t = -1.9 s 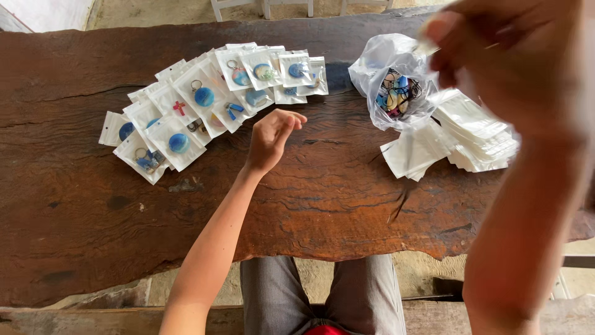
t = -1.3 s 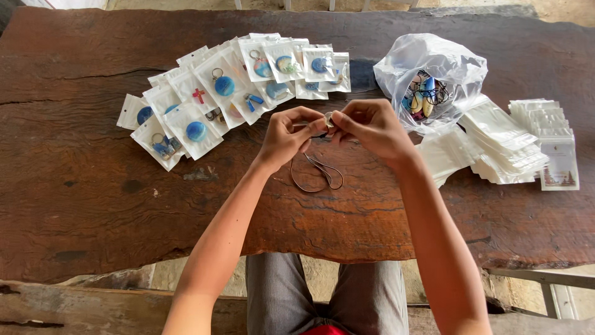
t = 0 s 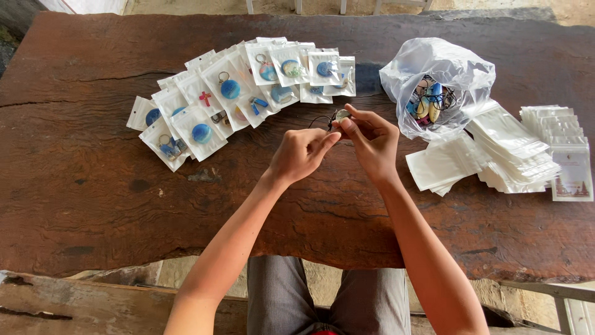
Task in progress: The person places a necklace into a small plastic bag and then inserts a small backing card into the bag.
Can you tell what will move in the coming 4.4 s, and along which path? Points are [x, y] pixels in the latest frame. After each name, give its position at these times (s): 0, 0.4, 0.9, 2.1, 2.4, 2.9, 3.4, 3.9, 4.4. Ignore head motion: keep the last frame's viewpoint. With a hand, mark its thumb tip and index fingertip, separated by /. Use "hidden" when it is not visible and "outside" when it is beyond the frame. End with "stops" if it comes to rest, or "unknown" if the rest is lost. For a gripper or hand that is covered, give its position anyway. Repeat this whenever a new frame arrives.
green pendant necklace with black cord: [338, 119] [325, 123] [327, 126] [326, 128] [326, 129] [325, 131] [327, 138] [324, 146] [329, 143]
left hand: [337, 138]/[332, 146] [328, 117]/[329, 108] [326, 111]/[331, 117] [327, 120]/[325, 117] [325, 118]/[325, 117] [322, 117]/[324, 115] [331, 124]/[334, 124] [323, 133]/[331, 137] [315, 124]/[320, 126]
right hand: [342, 120]/[346, 106] [326, 133]/[335, 120] [329, 127]/[334, 118] [328, 131]/[330, 124] [331, 132]/[334, 112] [326, 140]/[336, 110] [321, 145]/[342, 99] [322, 167]/[322, 130] [339, 142]/[335, 132]

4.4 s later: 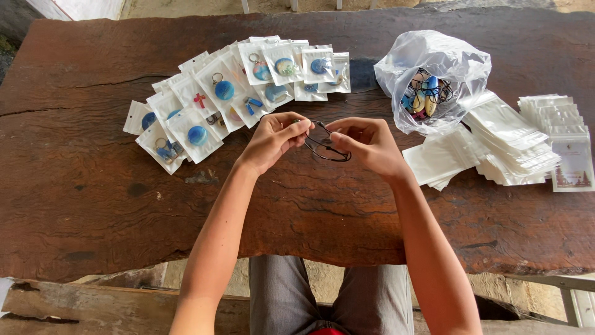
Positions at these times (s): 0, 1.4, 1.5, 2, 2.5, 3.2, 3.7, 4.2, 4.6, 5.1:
green pendant necklace with black cord: [322, 141] [345, 98] [345, 95] [344, 95] [353, 104] [350, 124] [346, 113] [327, 112] [345, 117] [342, 133]
left hand: [307, 123]/[312, 125] [286, 106]/[291, 116] [288, 107]/[292, 117] [297, 113]/[296, 123] [295, 115]/[299, 117] [305, 147]/[302, 141] [300, 141]/[294, 137] [275, 118]/[274, 113] [298, 139]/[297, 134] [300, 162]/[302, 155]
right hand: [330, 140]/[327, 131] [424, 103]/[400, 90] [429, 102]/[408, 78] [408, 105]/[406, 61] [440, 87]/[424, 86] [451, 85]/[447, 81] [417, 93]/[421, 74] [386, 113]/[389, 110] [435, 84]/[427, 90] [422, 88]/[423, 88]

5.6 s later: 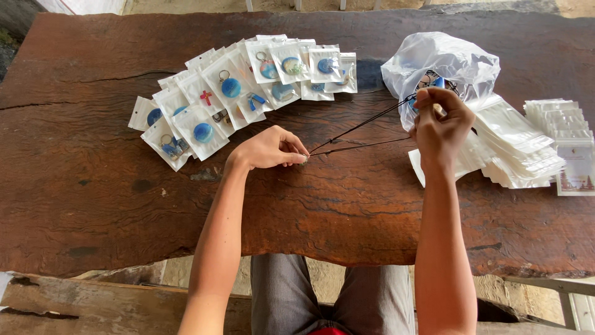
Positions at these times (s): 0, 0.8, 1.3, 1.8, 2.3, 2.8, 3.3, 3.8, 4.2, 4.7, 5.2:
green pendant necklace with black cord: [351, 132] [345, 137] [344, 142] [335, 149] stops
small white zip bag with clear front: [417, 165] [417, 165] [417, 165] [417, 165] [438, 163] [357, 112] [317, 114] [315, 116] [331, 118] [322, 116] [316, 118]
left hand: [305, 162]/[306, 155] [297, 156]/[299, 151] [297, 154]/[303, 149] [301, 119]/[299, 122] [308, 121]/[308, 128] [328, 147]/[339, 120] [295, 110]/[301, 103] [308, 107]/[292, 83] [331, 128]/[330, 132] [331, 128]/[330, 130] [331, 141]/[327, 143]
right hand: [425, 89]/[419, 94] [408, 106]/[406, 107] [381, 123]/[388, 105] [435, 153]/[438, 142] [440, 172]/[438, 172] [349, 146]/[346, 141] [348, 115]/[348, 107] [344, 120]/[343, 121] [331, 132]/[333, 134] [332, 130]/[332, 135] [333, 141]/[336, 147]

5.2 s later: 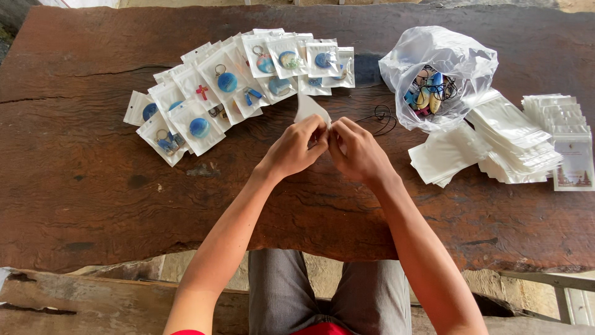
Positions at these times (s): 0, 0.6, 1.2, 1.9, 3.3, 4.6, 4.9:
green pendant necklace with black cord: [379, 119] [379, 119] [379, 119] [379, 119] [379, 119] [313, 148] [313, 146]
small white zip bag with clear front: [312, 112] [316, 111] [323, 108] [331, 116] [320, 132] [271, 107] [273, 108]
left hand: [328, 135]/[323, 137] [325, 137]/[318, 141] [332, 132]/[322, 136] [322, 135]/[312, 143] [333, 149]/[330, 107] [293, 122]/[272, 87] [294, 122]/[273, 88]
right hand: [329, 135]/[332, 141] [330, 135]/[336, 140] [332, 132]/[336, 142] [334, 138]/[339, 144] [335, 132]/[314, 142] [298, 156]/[303, 154] [303, 152]/[304, 147]

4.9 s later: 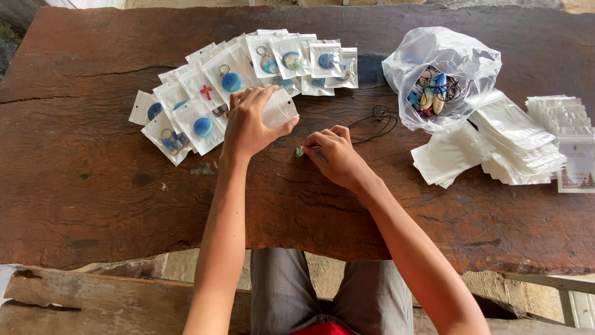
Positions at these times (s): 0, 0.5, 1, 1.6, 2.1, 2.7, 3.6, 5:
green pendant necklace with black cord: [316, 147] [329, 120] [325, 133] [324, 139] [332, 120] [334, 131] [334, 134] [332, 138]
small white zip bag with clear front: [276, 109] [295, 121] [307, 128] [310, 130] [313, 113] [317, 116] [320, 124] [323, 130]
left hand: [297, 123]/[277, 89] [314, 141]/[301, 102] [324, 147]/[317, 108] [330, 150]/[321, 111] [315, 124]/[283, 82] [327, 138]/[317, 124] [333, 144]/[326, 129] [331, 137]/[327, 142]
right hand: [306, 153]/[307, 148] [335, 118]/[334, 116] [327, 131]/[324, 126] [319, 145]/[320, 141] [331, 124]/[331, 120] [328, 139]/[325, 127] [330, 138]/[322, 128] [325, 144]/[314, 128]

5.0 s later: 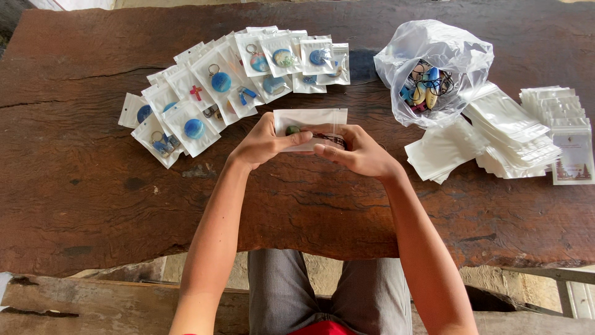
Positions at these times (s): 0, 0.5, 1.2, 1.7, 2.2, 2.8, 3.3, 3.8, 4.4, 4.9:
green pendant necklace with black cord: [321, 137] [320, 136] [318, 137] [320, 137] [321, 139] [322, 126] [328, 123] [334, 125] [369, 113] [329, 132]
small white zip bag with clear front: [311, 128] [310, 129] [310, 130] [310, 130] [311, 130] [302, 118] [310, 126] [318, 141] [312, 139] [317, 142]
left hand: [319, 136]/[315, 141] [313, 139]/[315, 138] [316, 144]/[318, 132] [314, 145]/[311, 141] [324, 139]/[314, 142] [303, 128]/[307, 112] [309, 125]/[305, 108] [319, 146]/[318, 140] [307, 149]/[304, 116] [327, 127]/[327, 123]
right hand: [313, 143]/[301, 127] [315, 147]/[302, 129] [311, 156]/[298, 132] [314, 155]/[302, 132] [314, 155]/[300, 135] [337, 142]/[331, 115] [347, 121]/[342, 111] [352, 113]/[350, 108] [381, 94]/[376, 89] [329, 122]/[326, 113]

